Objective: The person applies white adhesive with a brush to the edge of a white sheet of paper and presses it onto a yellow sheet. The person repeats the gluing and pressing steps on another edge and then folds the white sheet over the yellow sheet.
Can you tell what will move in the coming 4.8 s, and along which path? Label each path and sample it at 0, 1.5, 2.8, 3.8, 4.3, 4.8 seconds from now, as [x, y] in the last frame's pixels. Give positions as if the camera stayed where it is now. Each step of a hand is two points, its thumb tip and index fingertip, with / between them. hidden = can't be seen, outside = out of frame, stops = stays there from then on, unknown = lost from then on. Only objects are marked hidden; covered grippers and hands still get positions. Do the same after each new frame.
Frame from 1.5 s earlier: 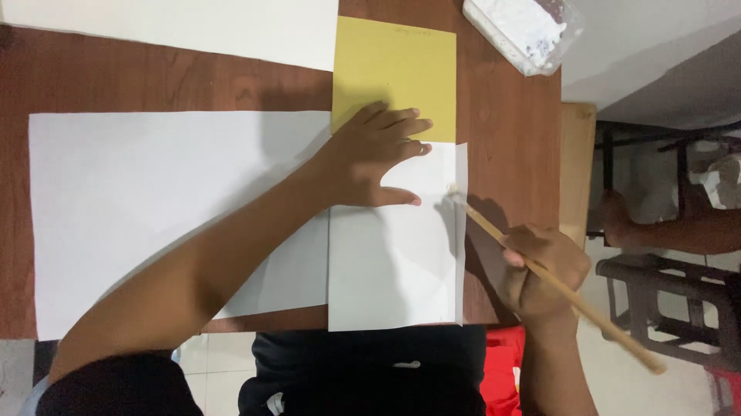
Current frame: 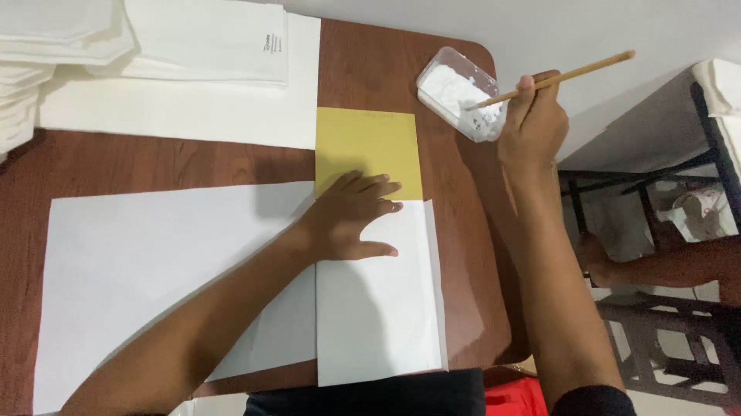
wooden-handled glue brush: [549, 81] [568, 357] [566, 343] outside [525, 409] [529, 294]
left hand: [391, 255]/[396, 210] [395, 272]/[399, 208] [396, 283]/[400, 198] stops
right hand: [531, 81]/[523, 90] [540, 350]/[521, 362] [535, 335]/[526, 350] [530, 413]/[518, 415] [519, 406]/[502, 399] [507, 277]/[495, 270]

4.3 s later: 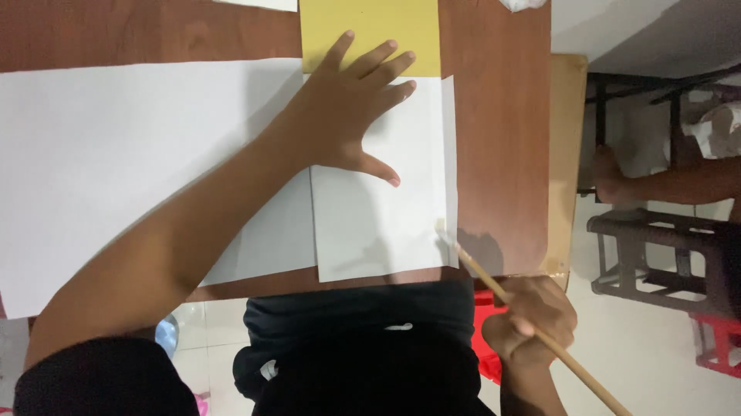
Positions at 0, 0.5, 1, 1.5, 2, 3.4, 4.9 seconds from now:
wooden-handled glue brush: [536, 328] [568, 202] [565, 227] [660, 132] outside [622, 22] [622, 22]
left hand: [396, 189]/[406, 87] [396, 191]/[408, 87] [395, 188]/[407, 89] [396, 187]/[408, 95] [399, 182]/[409, 96] [398, 171]/[411, 94] [416, 138]/[435, 81]
right hand: [526, 323]/[503, 312] [534, 184]/[517, 177] [538, 180]/[532, 199] [651, 116]/[609, 115] outside [442, 156]/[435, 114] [444, 258]/[434, 208]

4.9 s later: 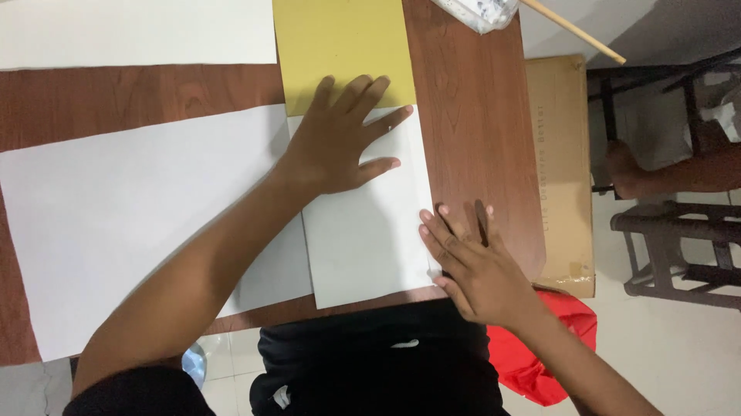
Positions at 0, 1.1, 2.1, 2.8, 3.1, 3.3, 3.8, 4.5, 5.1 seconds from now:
folded white paper sheet: [360, 205] [378, 215] [375, 230] [377, 224] [383, 219] [382, 215] [383, 203] [374, 207] [378, 231]
left hand: [398, 162]/[408, 108] [373, 316]/[405, 238] [358, 280]/[357, 276] [373, 291]/[369, 278] [363, 282]/[367, 255] [353, 265]/[369, 249] [351, 264]/[380, 234] [375, 249]/[363, 204] [378, 257]/[372, 249]
right hand: [435, 276]/[420, 228] [441, 299]/[456, 264] [420, 308]/[430, 282] [412, 289]/[412, 271] [417, 272]/[416, 263] [418, 268]/[414, 256] [427, 263]/[422, 231] [405, 230]/[410, 206] [414, 280]/[411, 243]

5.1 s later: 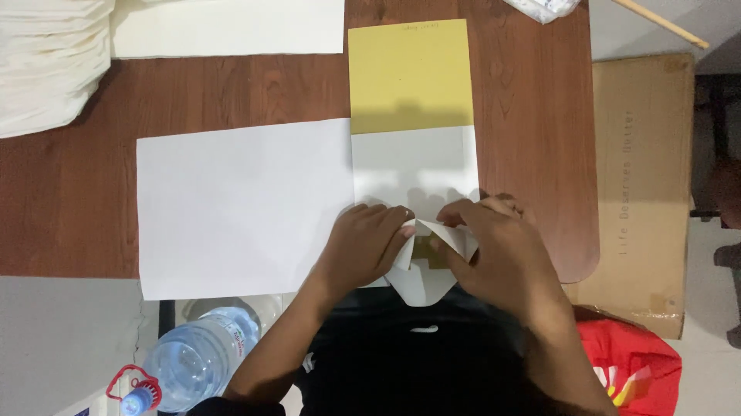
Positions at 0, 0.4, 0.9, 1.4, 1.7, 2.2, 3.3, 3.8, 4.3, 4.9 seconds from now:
left hand: [412, 227]/[409, 223] [414, 213]/[406, 214] [414, 199]/[411, 203] [413, 186]/[402, 194] [407, 186]/[399, 184] [405, 228]/[416, 189] [389, 218]/[418, 196] [387, 218]/[417, 188] [388, 211]/[418, 183] [387, 212]/[416, 185]
right hand: [444, 253]/[446, 219] [444, 233]/[450, 222] [436, 215]/[446, 216] [433, 199]/[444, 203] [430, 197]/[446, 200] [431, 190]/[447, 190] [435, 248]/[429, 204] [427, 263]/[420, 217] [409, 295]/[393, 224] [430, 351]/[391, 274]

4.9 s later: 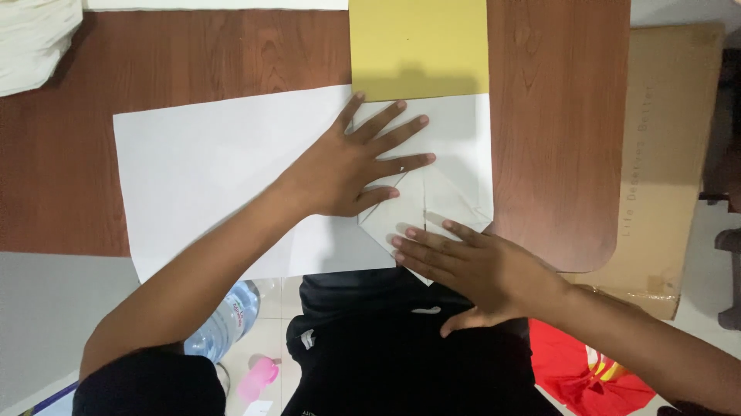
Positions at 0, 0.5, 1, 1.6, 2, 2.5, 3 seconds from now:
left hand: [395, 192]/[428, 163] [403, 190]/[433, 160] [402, 199]/[434, 159] [401, 213]/[436, 142] [411, 180]/[428, 132] [408, 195]/[431, 164] [411, 185]/[434, 153]
right hand: [437, 339]/[399, 259] [465, 280]/[467, 210] [440, 247]/[450, 166] [541, 175]/[538, 160] outside outside outside

